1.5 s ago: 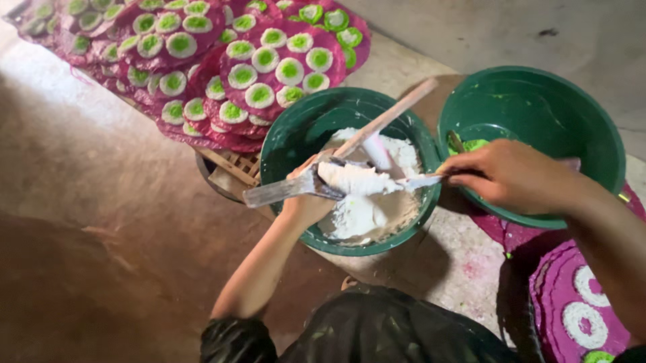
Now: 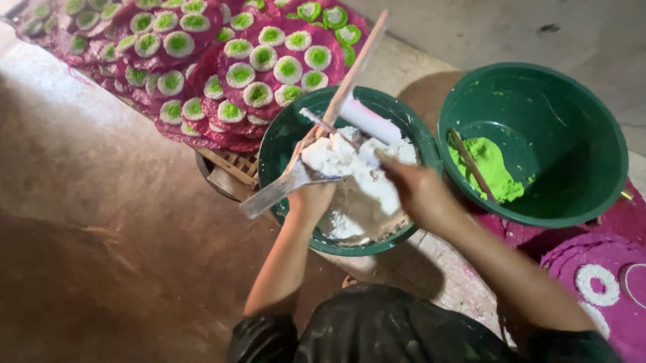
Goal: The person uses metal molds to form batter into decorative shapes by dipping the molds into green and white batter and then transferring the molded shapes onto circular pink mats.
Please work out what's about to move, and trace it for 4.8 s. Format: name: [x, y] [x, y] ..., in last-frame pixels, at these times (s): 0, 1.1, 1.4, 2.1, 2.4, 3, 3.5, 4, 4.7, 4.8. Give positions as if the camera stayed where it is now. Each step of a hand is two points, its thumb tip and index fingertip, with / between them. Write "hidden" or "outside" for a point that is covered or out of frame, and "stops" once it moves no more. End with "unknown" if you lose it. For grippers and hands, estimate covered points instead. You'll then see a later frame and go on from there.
wooden dough press with brass barrel: [313, 161] [336, 172] [322, 171] [312, 174] [323, 179] [325, 173] [298, 154] [304, 148] [484, 247] [514, 275]
flat wooden spatula: [353, 146] [441, 160] [473, 175] [462, 174] [427, 185] [433, 178] [350, 191] [363, 197] [359, 206] [358, 208]
left hand: [333, 154]/[325, 136] [352, 184]/[350, 159] [337, 191]/[333, 169] [329, 181]/[320, 159] [343, 189]/[336, 157] [339, 182]/[334, 147] [311, 153]/[296, 134] [316, 154]/[283, 119] [429, 272]/[444, 243] [450, 281]/[457, 258]
right hand: [388, 178]/[375, 156] [386, 187]/[380, 176] [436, 191]/[420, 180] [435, 189]/[423, 184] [367, 198]/[364, 189] [369, 182]/[367, 174] [367, 210]/[349, 184] [376, 206]/[366, 187] [580, 250]/[602, 179] [588, 291]/[613, 234]

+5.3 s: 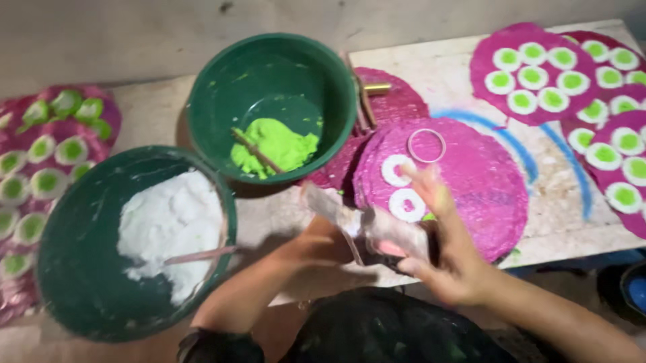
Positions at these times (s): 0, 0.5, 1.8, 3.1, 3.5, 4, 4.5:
wooden dough press with brass barrel: [376, 230] [572, 216] [531, 181] [444, 161] [435, 165] [433, 157] [511, 164]
thin pale ring mold: [426, 145] [426, 145] [410, 192] stops
left hand: [370, 248]/[384, 217] [402, 126]/[396, 112] [413, 229]/[415, 203] [359, 128]/[377, 120] [354, 133]/[370, 128] [357, 111]/[373, 113] [417, 170]/[410, 142]
right hand: [413, 267]/[433, 185] [549, 287]/[562, 245] [540, 239]/[508, 205] [486, 167]/[481, 181] [469, 167]/[462, 190] [464, 171]/[470, 198] [558, 172]/[523, 197]

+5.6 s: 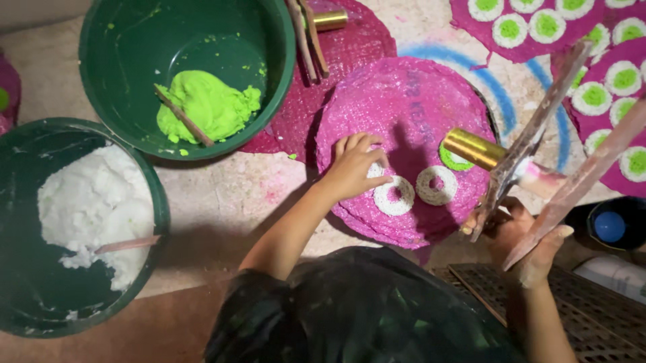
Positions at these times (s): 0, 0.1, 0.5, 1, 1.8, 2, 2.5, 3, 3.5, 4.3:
wooden dough press with brass barrel: [535, 176] [536, 177] [532, 177] [528, 192] [435, 166] [393, 175] [359, 145] [367, 137] [386, 152] [551, 171]
thin pale ring mold: [369, 167] [368, 166] [363, 167] [363, 124] [355, 165] [352, 168] [352, 168] [352, 168] [352, 168] [406, 148]
left hand: [389, 182]/[382, 165] [382, 181]/[377, 159] [364, 194]/[361, 138] [338, 134]/[322, 96] [353, 154]/[346, 118] [281, 119]/[332, 82] [262, 109]/[274, 113] [278, 87]/[292, 94] [304, 112]/[326, 108] [401, 175]/[410, 112]
right hand: [582, 229]/[497, 201] [584, 232]/[503, 208] [571, 235]/[502, 207] [564, 243]/[487, 204] [487, 199]/[436, 201] [438, 182]/[425, 218] [388, 153]/[408, 187] [392, 144]/[401, 154] [431, 157]/[442, 186] [605, 219]/[516, 191]

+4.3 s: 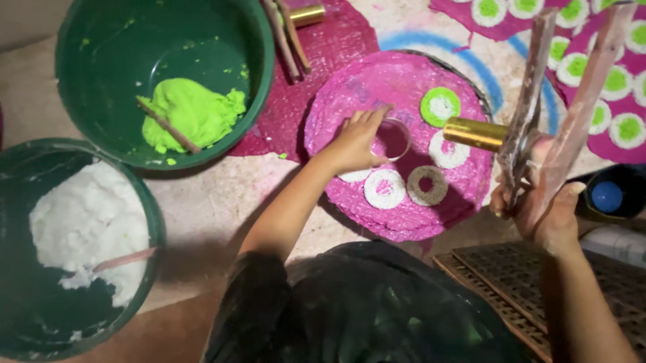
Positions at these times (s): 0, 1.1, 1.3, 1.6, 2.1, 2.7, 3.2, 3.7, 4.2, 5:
wooden dough press with brass barrel: [535, 146] [413, 131] [424, 131] [412, 120] [468, 125] [548, 168] [556, 155] [470, 320] [277, 330] [24, 293]
thin pale ring mold: [389, 140] [402, 148] [402, 148] [402, 148] [402, 148] [406, 146] [403, 102] [371, 81] stops
left hand: [388, 167]/[390, 104] [329, 84]/[345, 96] [349, 90]/[359, 100] [333, 71]/[345, 83] [373, 97]/[395, 101] [409, 170]/[400, 121] [444, 149]/[447, 72] [448, 311]/[455, 295] [236, 321]/[244, 303] [59, 330]/[58, 308]
right hand: [592, 189]/[504, 171] [442, 139]/[457, 169] [456, 140]/[465, 156] [438, 132]/[441, 137] [509, 138]/[512, 169] [579, 206]/[522, 205] [554, 211]/[529, 205] outside/[559, 290] outside/[377, 344] outside

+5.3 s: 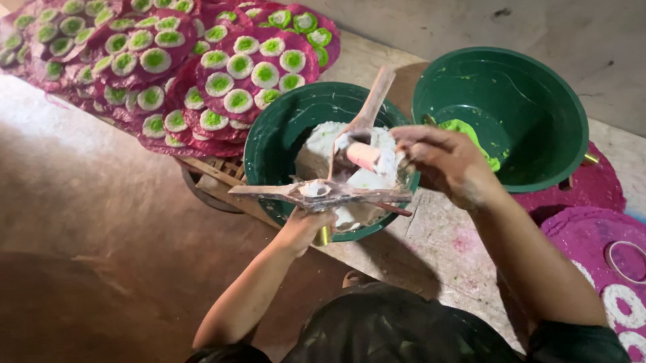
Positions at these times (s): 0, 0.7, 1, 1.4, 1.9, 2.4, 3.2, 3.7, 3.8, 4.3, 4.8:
wooden dough press with brass barrel: [338, 179] [317, 170] [323, 180] [278, 176] [276, 173] [306, 176] [329, 172] [330, 173] [333, 172] [325, 165] [296, 144]
flat wooden spatula: [387, 208] [387, 208] [374, 201] [354, 192] [364, 216] [419, 187] [441, 142] [427, 163] [425, 174] [436, 152] [326, 154]
left hand: [332, 216]/[332, 201] [333, 193]/[328, 166] [339, 196]/[320, 162] [294, 178]/[266, 158] [291, 175]/[265, 156] [319, 179]/[294, 154] [337, 188]/[329, 162] [347, 189]/[337, 156] [350, 188]/[339, 158] [338, 173]/[330, 144] [300, 145]/[286, 126]
right hand: [417, 155]/[403, 142] [381, 164]/[364, 151] [356, 189]/[326, 184] [356, 205]/[351, 190] [382, 218]/[359, 214] [438, 194]/[416, 187] [395, 173]/[385, 168] [370, 180]/[366, 173] [364, 185]/[359, 177] [371, 173]/[359, 166] [350, 179]/[340, 160]

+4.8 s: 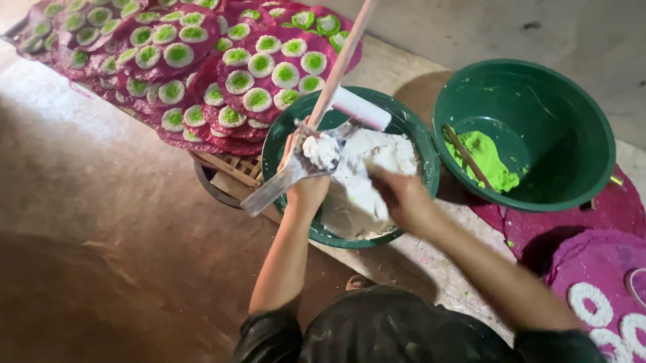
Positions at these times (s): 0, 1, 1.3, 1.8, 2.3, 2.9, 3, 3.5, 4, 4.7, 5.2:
wooden dough press with brass barrel: [318, 144] [338, 169] [321, 165] [297, 149] [320, 141] [424, 161] [479, 200] outside outside outside outside
flat wooden spatula: [348, 156] [423, 172] [468, 156] [419, 159] [373, 174] [356, 221] stops
round tray stacked with pink mats: [604, 292] [604, 292] [604, 292] [604, 292] [604, 292] [604, 292] [604, 292] [604, 292] outside outside outside
left hand: [322, 146]/[309, 125] [354, 180]/[348, 151] [331, 173]/[325, 152] [317, 150]/[300, 130] [327, 156]/[315, 132] [387, 206]/[398, 207] [428, 243]/[446, 237] outside outside [555, 361]/[545, 312] [570, 342]/[572, 311]
right hand: [371, 184]/[362, 164] [372, 184]/[372, 178] [430, 174]/[417, 169] [412, 167]/[394, 154] [382, 183]/[373, 169] [487, 141]/[453, 108] [594, 196]/[533, 127] outside outside outside outside

